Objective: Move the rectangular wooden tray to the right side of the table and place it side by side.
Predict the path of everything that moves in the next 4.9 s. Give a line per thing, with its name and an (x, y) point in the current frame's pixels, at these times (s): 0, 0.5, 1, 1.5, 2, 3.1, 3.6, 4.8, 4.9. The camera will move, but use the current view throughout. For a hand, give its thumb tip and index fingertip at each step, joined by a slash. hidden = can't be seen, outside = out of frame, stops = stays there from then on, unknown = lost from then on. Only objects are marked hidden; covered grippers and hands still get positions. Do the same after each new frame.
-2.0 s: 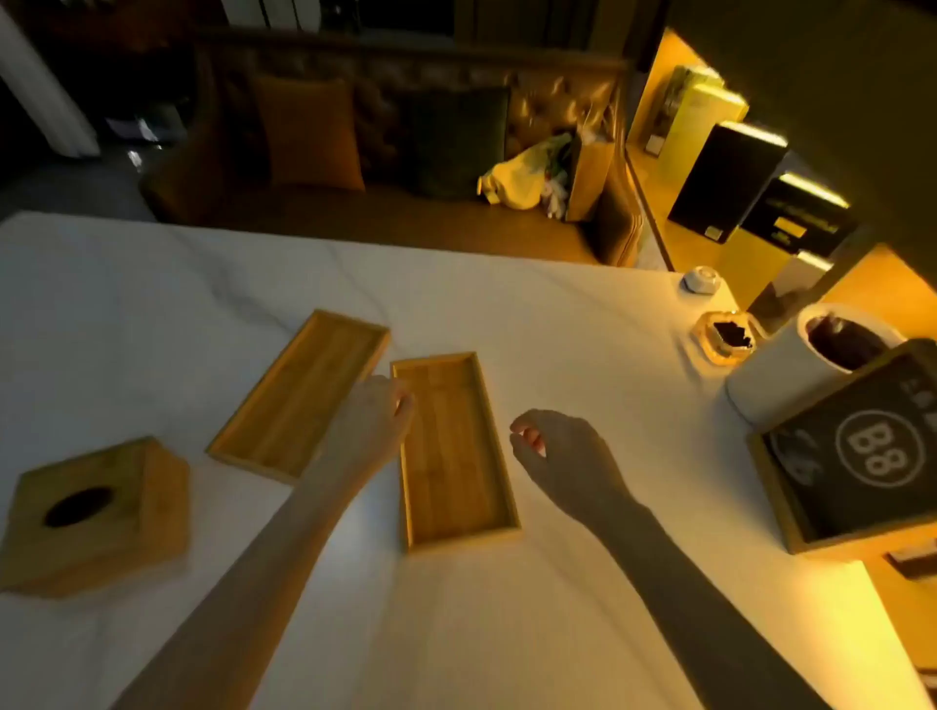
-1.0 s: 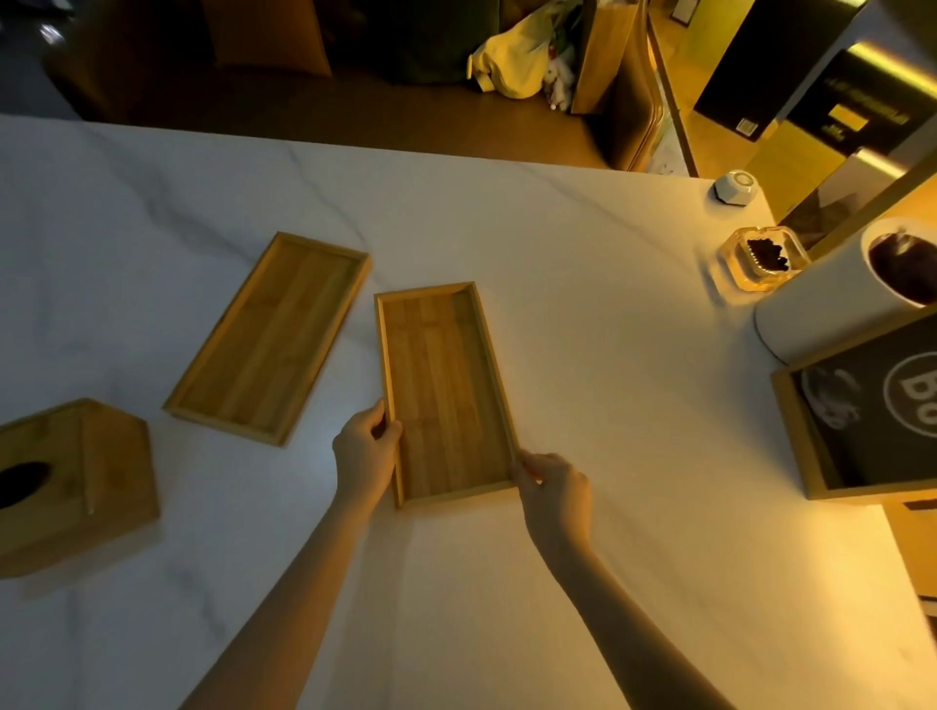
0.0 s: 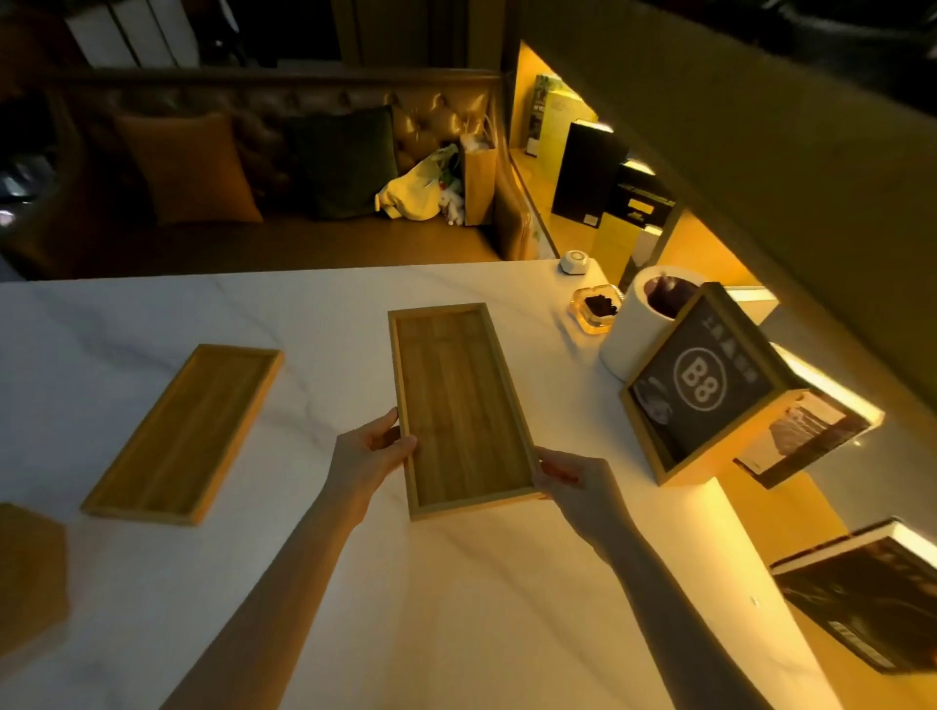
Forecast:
rectangular wooden tray: (461, 405) (567, 411) (579, 414) (577, 412) (576, 411) (583, 410) stops
left hand: (415, 435)/(409, 410) (530, 426)/(516, 403) (546, 423)/(537, 405) (546, 427)/(533, 407) (545, 430)/(536, 411) (582, 475)/(553, 435) (590, 478)/(556, 437) (349, 391)/(337, 419) (287, 391)/(276, 420)
right hand: (534, 471)/(525, 448) (637, 474)/(625, 456) (642, 472)/(633, 458) (642, 469)/(637, 455) (637, 482)/(638, 459) (636, 503)/(642, 488) (631, 521)/(643, 491) (429, 384)/(443, 405) (368, 388)/(386, 410)

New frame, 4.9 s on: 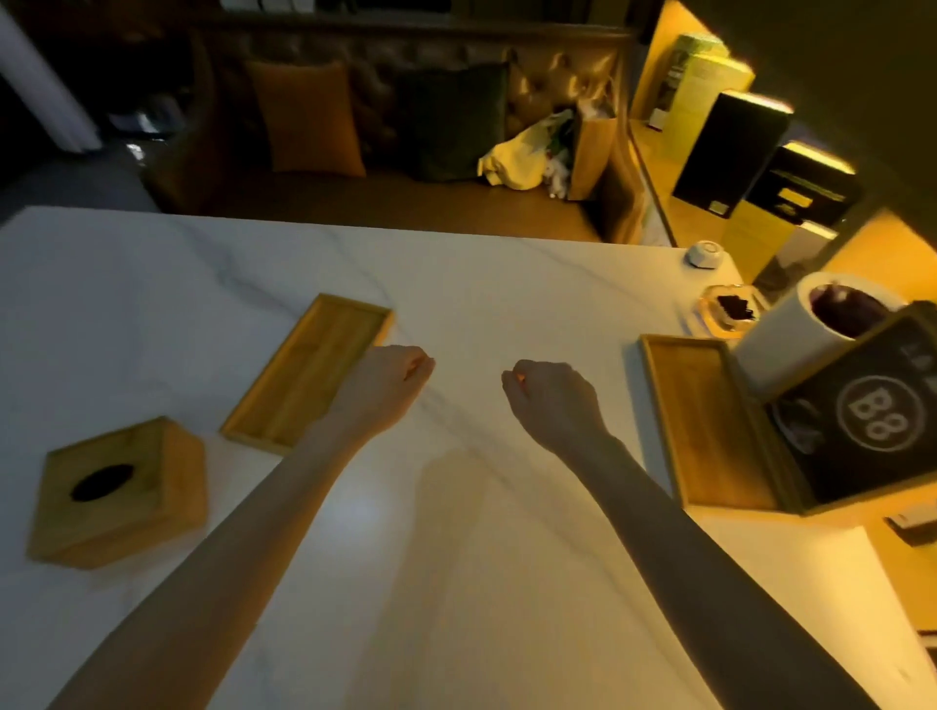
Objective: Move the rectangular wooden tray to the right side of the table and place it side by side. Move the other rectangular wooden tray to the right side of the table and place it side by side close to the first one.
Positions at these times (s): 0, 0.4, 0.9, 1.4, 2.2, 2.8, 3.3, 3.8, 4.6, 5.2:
rectangular wooden tray: (310, 370) (310, 370) (333, 383) (348, 374) (509, 360) (580, 404) (581, 407) (583, 413) (588, 413) (600, 417)
left hand: (429, 356)/(415, 383) (274, 375)/(268, 354) (250, 406)/(257, 411) (273, 415)/(278, 396) (463, 410)/(465, 387) (555, 447)/(552, 421) (554, 449)/(548, 424) (553, 461)/(545, 436) (555, 497)/(541, 463) (584, 486)/(554, 477)
right hand: (510, 366)/(520, 391) (351, 420)/(367, 391) (306, 445)/(333, 423) (359, 427)/(366, 415) (569, 441)/(566, 427) (658, 480)/(656, 469) (656, 481)/(648, 475) (660, 482)/(652, 475) (646, 521)/(647, 516) (667, 527)/(668, 511)

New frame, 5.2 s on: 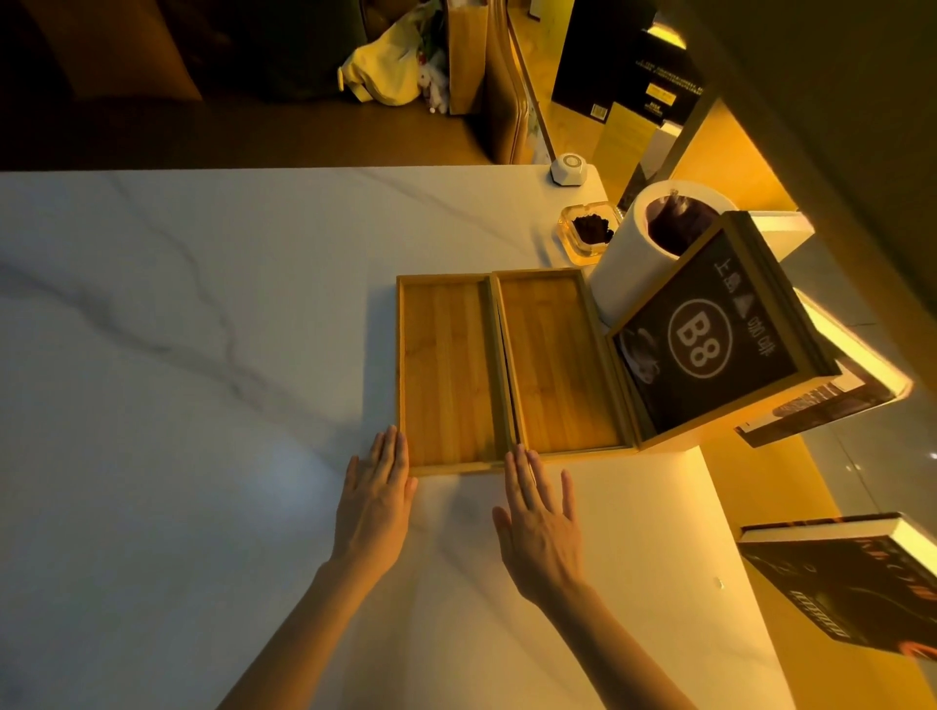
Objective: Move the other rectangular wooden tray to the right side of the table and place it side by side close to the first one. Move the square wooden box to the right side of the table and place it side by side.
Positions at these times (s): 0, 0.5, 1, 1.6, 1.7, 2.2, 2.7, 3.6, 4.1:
square wooden tissue box: outside outside outside outside outside outside outside outside (80, 366)
left hand: (409, 460)/(392, 449) (417, 462)/(397, 450) (427, 464)/(402, 443) (384, 465)/(385, 468) (346, 466)/(344, 487) outside outside outside outside
right hand: (498, 490)/(513, 465) (496, 509)/(516, 463) (494, 514)/(515, 465) (500, 453)/(504, 447) (477, 448)/(485, 448) (76, 500)/(90, 476) outside outside (18, 407)/(45, 412)

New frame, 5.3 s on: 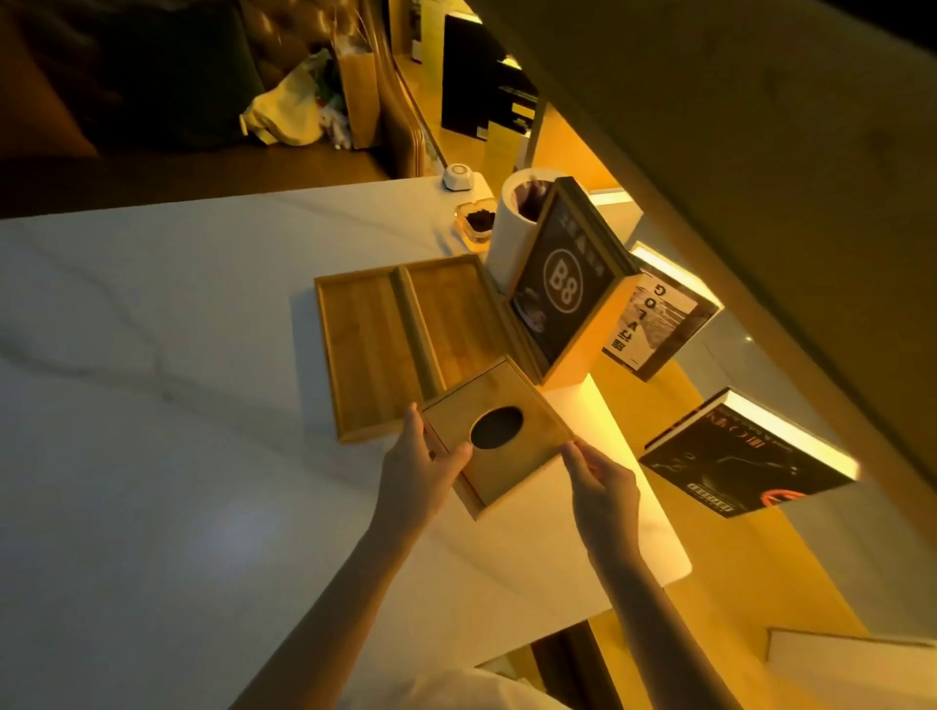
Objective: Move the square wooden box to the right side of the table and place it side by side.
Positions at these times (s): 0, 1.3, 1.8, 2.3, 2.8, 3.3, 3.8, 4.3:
square wooden tissue box: (495, 435) (528, 469) (526, 465) (527, 463) (551, 438) (581, 413) stops
left hand: (468, 433)/(416, 392) (541, 517)/(475, 445) (514, 513)/(477, 427) (525, 514)/(485, 431) (543, 479)/(511, 405) (575, 452)/(539, 383) (586, 446)/(545, 380) (561, 412)/(539, 377)
right hand: (567, 440)/(557, 432) (580, 494)/(592, 440) (567, 499)/(594, 459) (550, 513)/(562, 477) (581, 479)/(584, 452) (611, 447)/(611, 422) (618, 435)/(616, 416) (600, 409)/(596, 389)

